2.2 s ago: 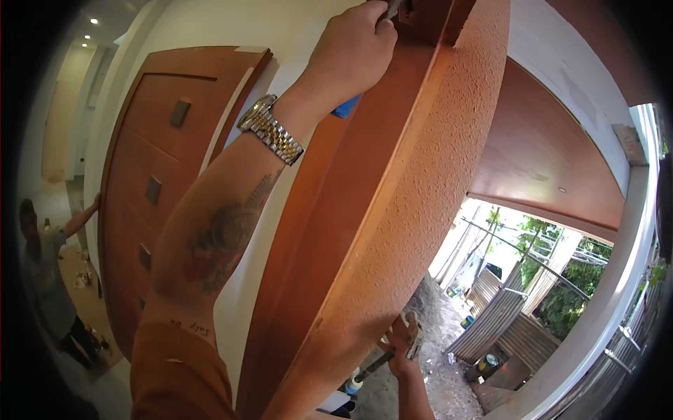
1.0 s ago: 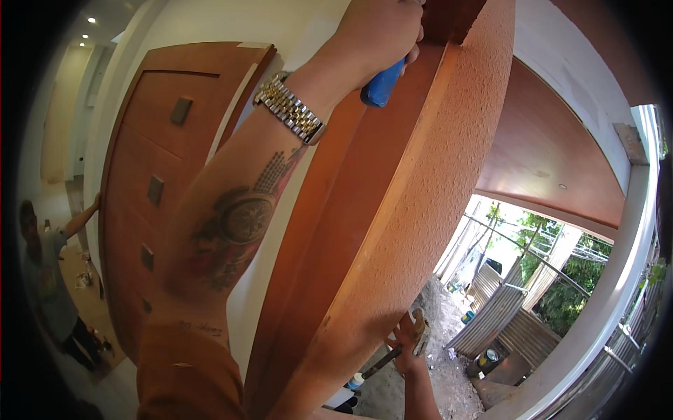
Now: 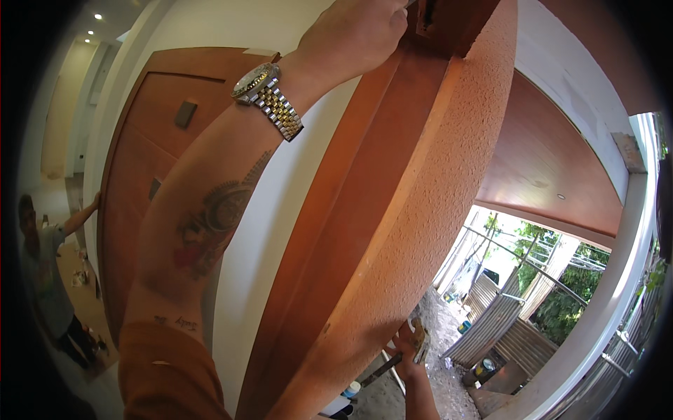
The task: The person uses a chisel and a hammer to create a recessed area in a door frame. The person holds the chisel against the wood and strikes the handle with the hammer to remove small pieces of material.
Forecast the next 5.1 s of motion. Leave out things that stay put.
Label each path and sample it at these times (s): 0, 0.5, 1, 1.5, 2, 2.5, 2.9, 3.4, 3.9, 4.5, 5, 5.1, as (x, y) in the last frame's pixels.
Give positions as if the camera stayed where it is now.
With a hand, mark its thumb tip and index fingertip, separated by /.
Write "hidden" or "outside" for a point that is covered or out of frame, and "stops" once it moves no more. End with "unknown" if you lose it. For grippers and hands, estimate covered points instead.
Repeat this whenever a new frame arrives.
blue-handled chisel: (409, 3) (391, 88) outside (386, 90) (359, 94) (376, 110) (388, 114) (287, 197) (242, 368) outside outside outside
claw hammer: (397, 358) (400, 358) (398, 359) (401, 358) (400, 358) (398, 359) (397, 359) (402, 359) (392, 370) (396, 384) outside outside
left hand: (404, 10)/(399, 15) (427, 14)/(431, 43) (415, 7)/(411, 22) (429, 10)/(428, 42) (423, 6)/(423, 25) (421, 26)/(418, 28) (418, 42)/(428, 45) (299, 148)/(317, 152) outside outside outside outside
right hand: (407, 333)/(403, 314) (401, 341)/(406, 316) (405, 336)/(403, 317) (401, 342)/(406, 317) (408, 338)/(405, 317) (416, 340)/(404, 315) (408, 338)/(407, 317) (416, 343)/(408, 318) (395, 347)/(399, 327) (388, 371)/(392, 355) outside outside

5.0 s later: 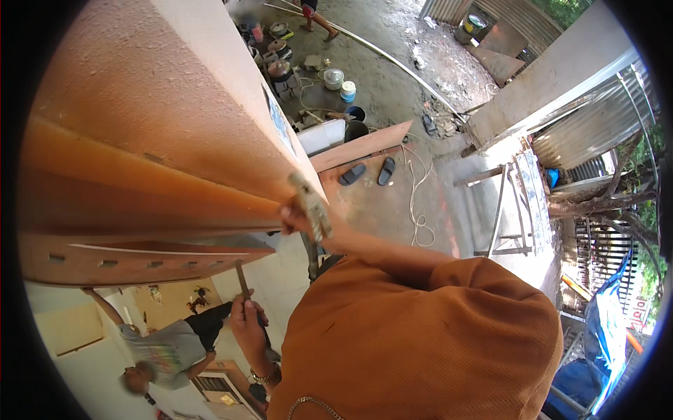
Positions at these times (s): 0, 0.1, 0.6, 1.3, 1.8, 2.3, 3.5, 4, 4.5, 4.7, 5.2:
blue-handled chisel: (246, 294) (242, 287) (271, 296) (274, 174) (293, 54) (266, 72) hidden hidden hidden hidden hidden
claw hammer: (312, 215) (300, 240) (261, 264) (236, 196) hidden hidden hidden hidden hidden hidden outside
left hand: (250, 302)/(256, 293) (249, 296)/(253, 286) (258, 282)/(246, 277) (246, 256)/(222, 246) (219, 257)/(202, 246) (207, 256)/(194, 245) (224, 291)/(214, 281) (241, 313)/(231, 306) (253, 327)/(243, 321) (262, 329)/(253, 324) outside/(191, 416)
right hand: (283, 214)/(283, 217) (269, 246)/(269, 243) (241, 287)/(221, 273) (251, 226)/(238, 203) (253, 16)/outside (234, 15)/(240, 19) unknown

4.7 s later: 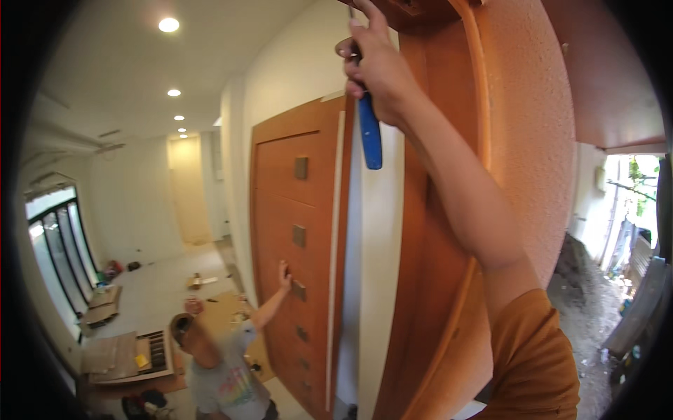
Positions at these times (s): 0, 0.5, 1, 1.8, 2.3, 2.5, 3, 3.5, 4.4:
blue-handled chisel: (366, 110) (341, 68) (308, 57) (326, 68) (324, 67) (327, 68) (330, 69) (332, 66) (327, 63)
claw hammer: hidden (236, 418) (187, 239) (300, 215) (295, 219) (304, 217) stops
left hand: outside outside/(235, 411) (171, 273)/(154, 231) (295, 241)/(275, 211) (276, 245)/(272, 212) (287, 240)/(284, 206) (280, 234)/(279, 206) stops
right hand: (357, 27)/(348, 12) outside outside outside/(332, 6) outside/(328, 4) outside/(330, 5) outside/(335, 4) outside/(333, 0) outside

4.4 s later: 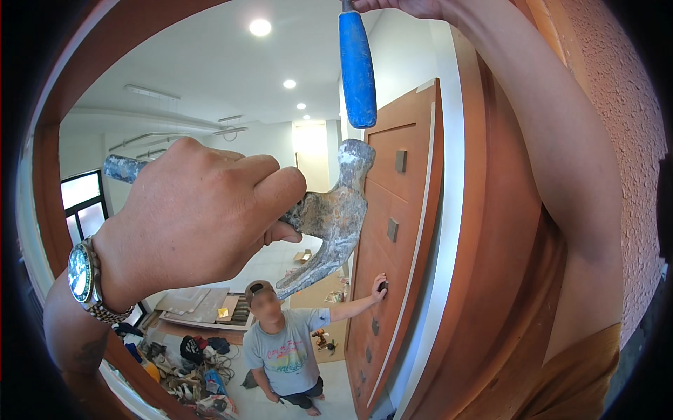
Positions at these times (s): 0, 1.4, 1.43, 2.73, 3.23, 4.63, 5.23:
claw hammer: (301, 212) (311, 197) (313, 197) (322, 195) (331, 205) (327, 208) (340, 223)
left hand: (270, 232)/(261, 202) (290, 222)/(275, 187) (290, 226)/(276, 190) (305, 217)/(295, 187) (309, 233)/(300, 200) (303, 233)/(291, 201) (316, 233)/(305, 204)

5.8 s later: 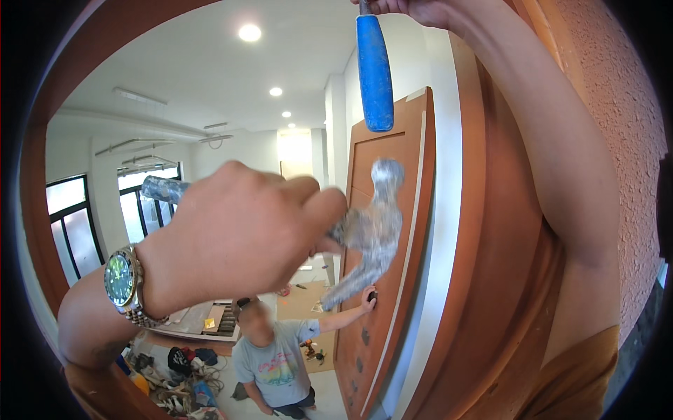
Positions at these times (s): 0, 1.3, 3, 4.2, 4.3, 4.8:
blue-handled chisel: (372, 46) (378, 51) (461, 29) (424, 26) (423, 22) (402, 30)
claw hammer: (343, 228) (340, 232) hidden hidden hidden (343, 285)
left hand: (319, 239)/(303, 207) (313, 260)/(298, 228) outside unknown

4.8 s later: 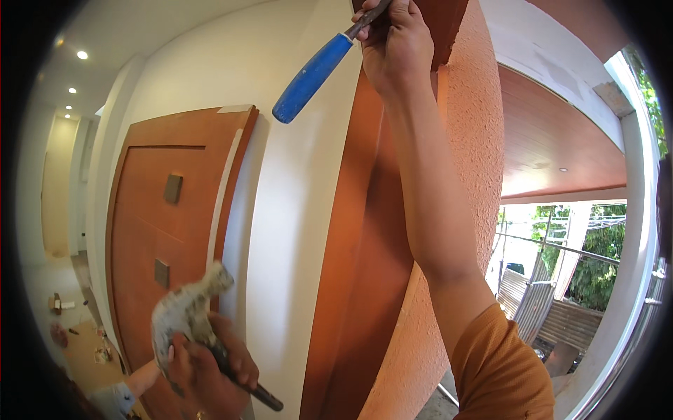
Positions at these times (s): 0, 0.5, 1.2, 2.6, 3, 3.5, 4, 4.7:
blue-handled chisel: (327, 59) (327, 49) (333, 50) (329, 39) (337, 39) (340, 39) (338, 41) (357, 36)
claw hammer: (213, 349) (235, 211) (283, 213) (309, 221) (316, 228) (326, 226) (296, 224) (296, 229)
left hand: (186, 341)/(221, 320) (192, 188)/(236, 179) (227, 188)/(282, 188) (266, 216)/(306, 200) (274, 215)/(307, 202) (284, 212)/(322, 198) (249, 217)/(288, 195) (241, 229)/(286, 202)

